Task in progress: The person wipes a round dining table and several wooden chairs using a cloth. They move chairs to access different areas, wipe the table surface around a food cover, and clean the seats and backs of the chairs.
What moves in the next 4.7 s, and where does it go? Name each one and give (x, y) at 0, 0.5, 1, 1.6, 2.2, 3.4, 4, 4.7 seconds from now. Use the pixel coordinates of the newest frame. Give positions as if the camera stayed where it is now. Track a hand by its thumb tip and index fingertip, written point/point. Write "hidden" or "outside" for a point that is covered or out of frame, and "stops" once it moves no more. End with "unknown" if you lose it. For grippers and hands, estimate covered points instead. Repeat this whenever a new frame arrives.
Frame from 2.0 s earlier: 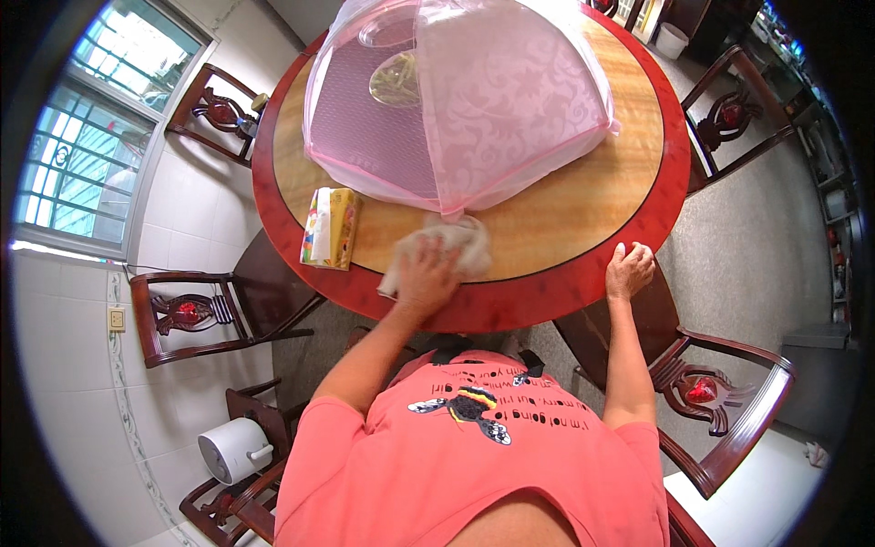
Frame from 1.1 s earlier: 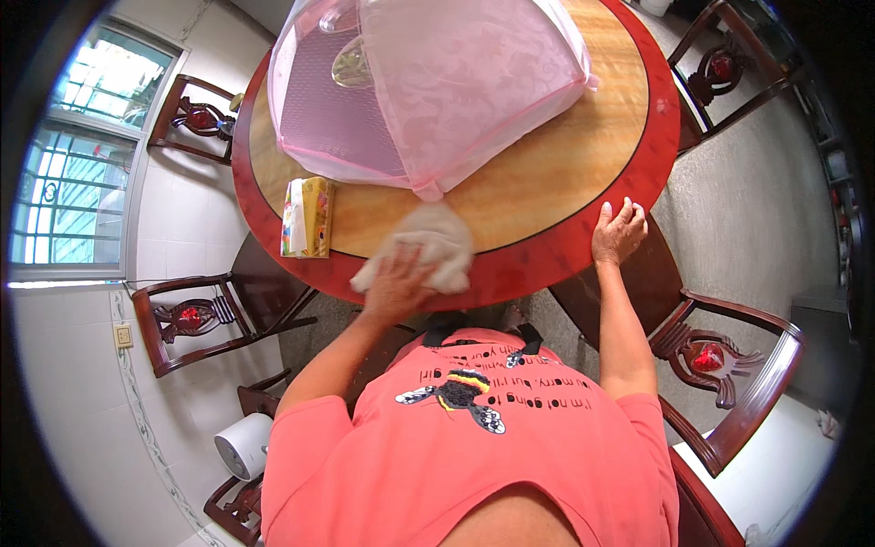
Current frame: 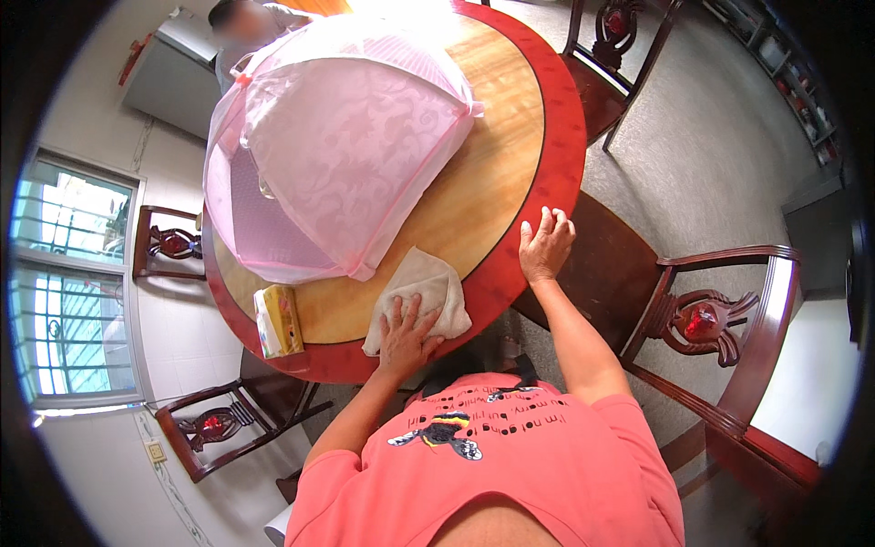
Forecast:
white cleaning cloth: (418, 298) (463, 190) (476, 169) (472, 231) (481, 245) stops
left hand: (443, 337)/(437, 307) (475, 222)/(469, 193) (489, 196)/(478, 168) (491, 263)/(486, 236) (434, 199)/(412, 202) (449, 214)/(418, 202) (439, 215)/(407, 208) (442, 212)/(412, 208)
right hand: (526, 224)/(548, 208) (528, 230)/(549, 211) (535, 235)/(554, 213) (528, 232)/(548, 209) (511, 217)/(526, 197) stops

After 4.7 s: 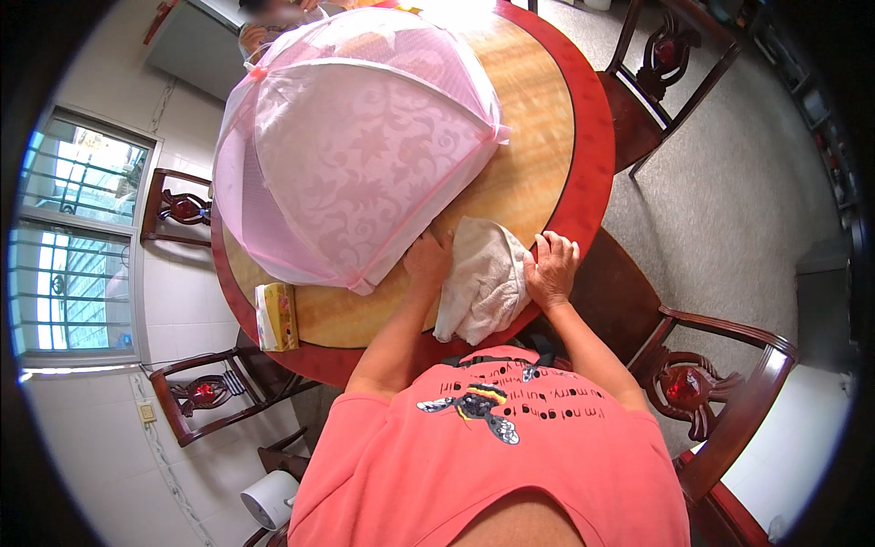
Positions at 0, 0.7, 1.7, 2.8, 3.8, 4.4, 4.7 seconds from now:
white cleaning cloth: (483, 279) (483, 279) (483, 279) (483, 279) (491, 286) (480, 288) (465, 264)
left hand: (450, 233)/(421, 223) (450, 235)/(422, 224) (451, 234)/(429, 223) (453, 237)/(439, 232) (494, 278)/(479, 282) (457, 266)/(456, 266) (456, 256)/(457, 253)

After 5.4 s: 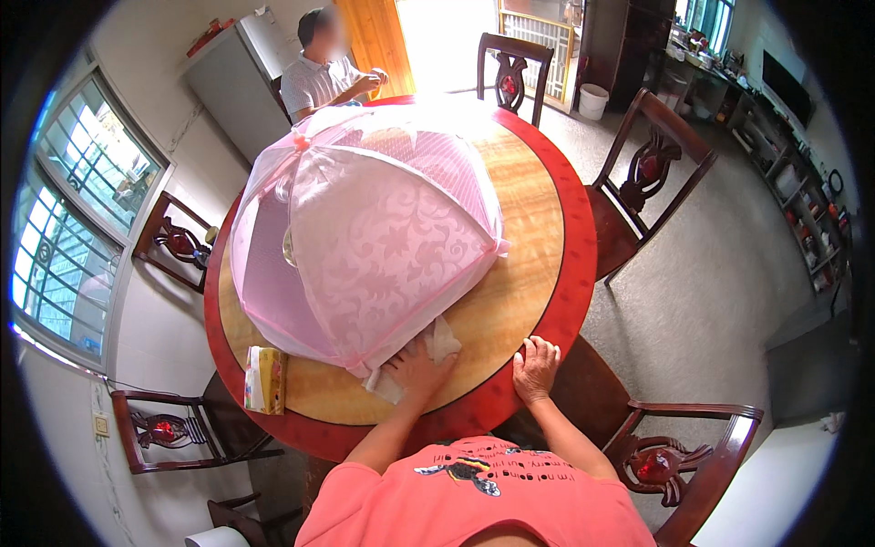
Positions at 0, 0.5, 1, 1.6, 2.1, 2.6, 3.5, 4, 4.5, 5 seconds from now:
white cleaning cloth: (421, 356) (438, 332) (481, 312) (515, 322) (492, 309) (468, 326) (520, 206) (565, 212) (525, 304) (503, 355)
left hand: (456, 357)/(418, 327) (457, 336)/(432, 311) (493, 333)/(478, 298) (499, 310)/(513, 315) (473, 274)/(503, 286) (491, 361)/(485, 332) (546, 209)/(532, 196) (589, 232)/(584, 215) (544, 341)/(544, 318) (508, 371)/(514, 362)
right hand: (516, 356)/(527, 340) (514, 361)/(527, 342) (510, 363)/(527, 343) (521, 356)/(530, 340) (516, 353)/(525, 340) (519, 353)/(528, 339) (565, 311)/(590, 311) (562, 314)/(587, 315) (580, 305)/(593, 306) (538, 317)/(558, 297)

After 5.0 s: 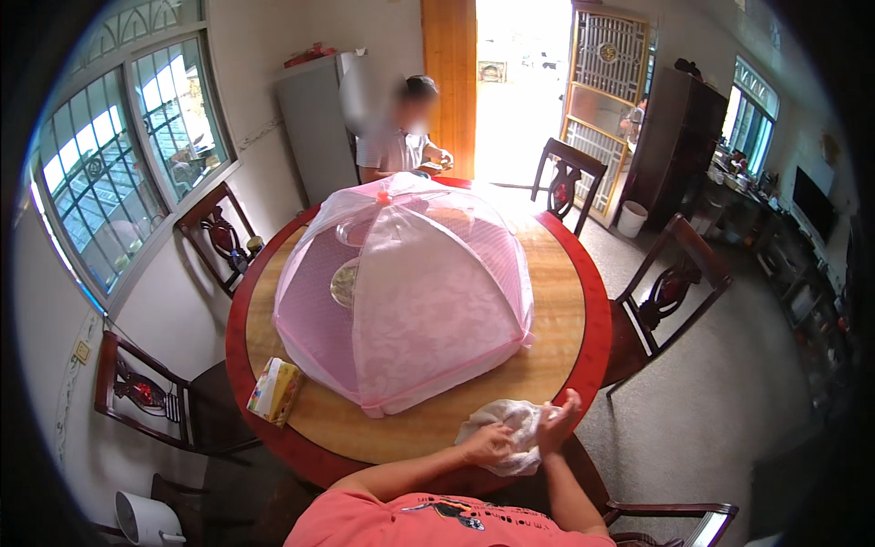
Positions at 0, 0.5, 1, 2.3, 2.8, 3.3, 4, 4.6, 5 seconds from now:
left hand: (508, 448)/(514, 442) (494, 402)/(506, 410) (501, 385)/(531, 396) (530, 388)/(545, 373) (548, 422)/(550, 385) (535, 397)/(548, 370) (545, 434)/(554, 392) (542, 439)/(551, 391) (542, 442)/(550, 395)
right hand: (546, 406)/(568, 392) (487, 447)/(510, 424) (525, 422)/(507, 413) (550, 405)/(535, 390) (542, 409)/(524, 399) (541, 409)/(521, 393) (533, 409)/(518, 399) (525, 405)/(510, 397) (523, 405)/(507, 397)

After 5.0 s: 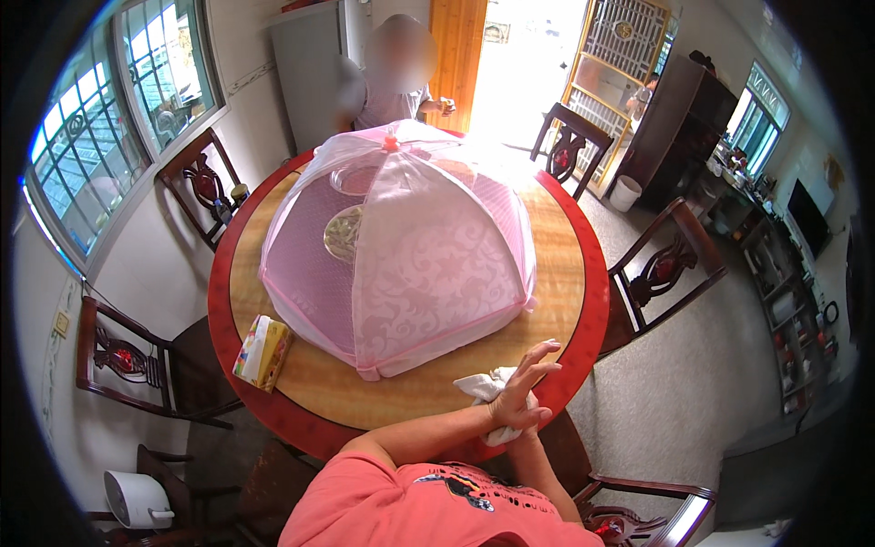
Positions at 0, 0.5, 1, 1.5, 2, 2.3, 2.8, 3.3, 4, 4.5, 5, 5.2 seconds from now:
white cleaning cloth: (495, 394) (494, 394) (491, 389) (560, 373) (539, 371) (504, 389) (508, 398) (538, 369) (572, 267) (566, 321) (451, 366) (378, 381)
left hand: (550, 414)/(560, 365) (550, 433)/(571, 384) (550, 389)/(561, 352) (539, 377)/(541, 368) (529, 366)/(519, 359) (490, 377)/(487, 358) (502, 444)/(516, 421) (542, 396)/(553, 381) (590, 280)/(586, 269) (572, 346)/(572, 332) (449, 374)/(440, 354) (405, 366)/(383, 352)
right hand: (522, 371)/(507, 362) (524, 372)/(509, 363) (535, 379)/(521, 368) (546, 378)/(545, 375) (547, 389)/(575, 374) (546, 401)/(562, 401) (561, 406)/(560, 412) (580, 377)/(585, 387) (572, 365)/(578, 376) (584, 361)/(583, 371) stops

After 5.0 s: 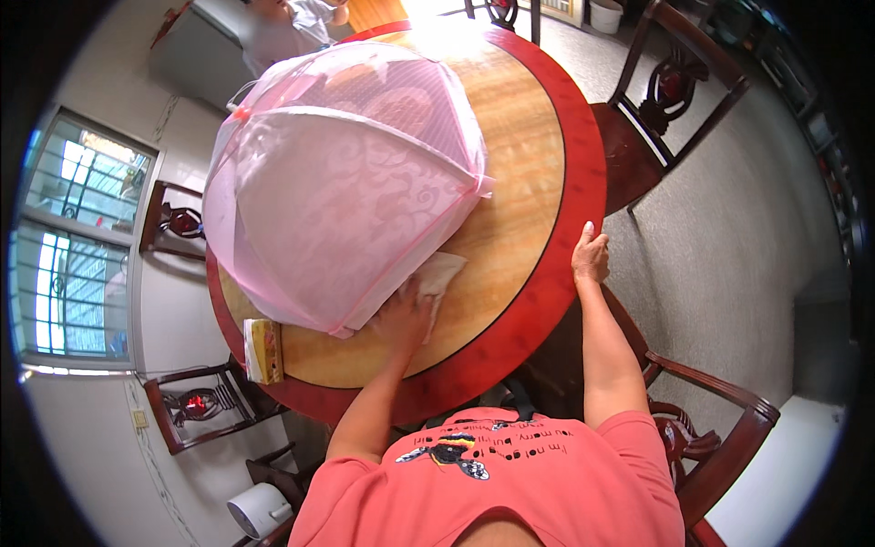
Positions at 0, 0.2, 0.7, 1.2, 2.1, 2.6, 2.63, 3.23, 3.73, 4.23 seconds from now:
white cleaning cloth: (429, 287) (365, 331) (490, 238) (423, 302) (503, 309) (450, 368) (451, 367) (494, 335) (308, 380) (422, 333)
left hand: (429, 298)/(413, 279) (385, 305)/(361, 298) (511, 257)/(495, 228) (432, 318)/(417, 294) (530, 354)/(530, 325) (457, 407)/(472, 390) (457, 407)/(471, 390) (506, 383)/(516, 355) (330, 379)/(314, 374) (435, 337)/(434, 324)
right hand: (589, 223)/(595, 242) (588, 222)/(596, 241) (586, 221)/(597, 241) (595, 215)/(610, 232) (591, 215)/(603, 230) (592, 218)/(600, 236) (591, 218)/(600, 236) (598, 212)/(609, 228) (602, 211)/(608, 226) (596, 208)/(605, 226)

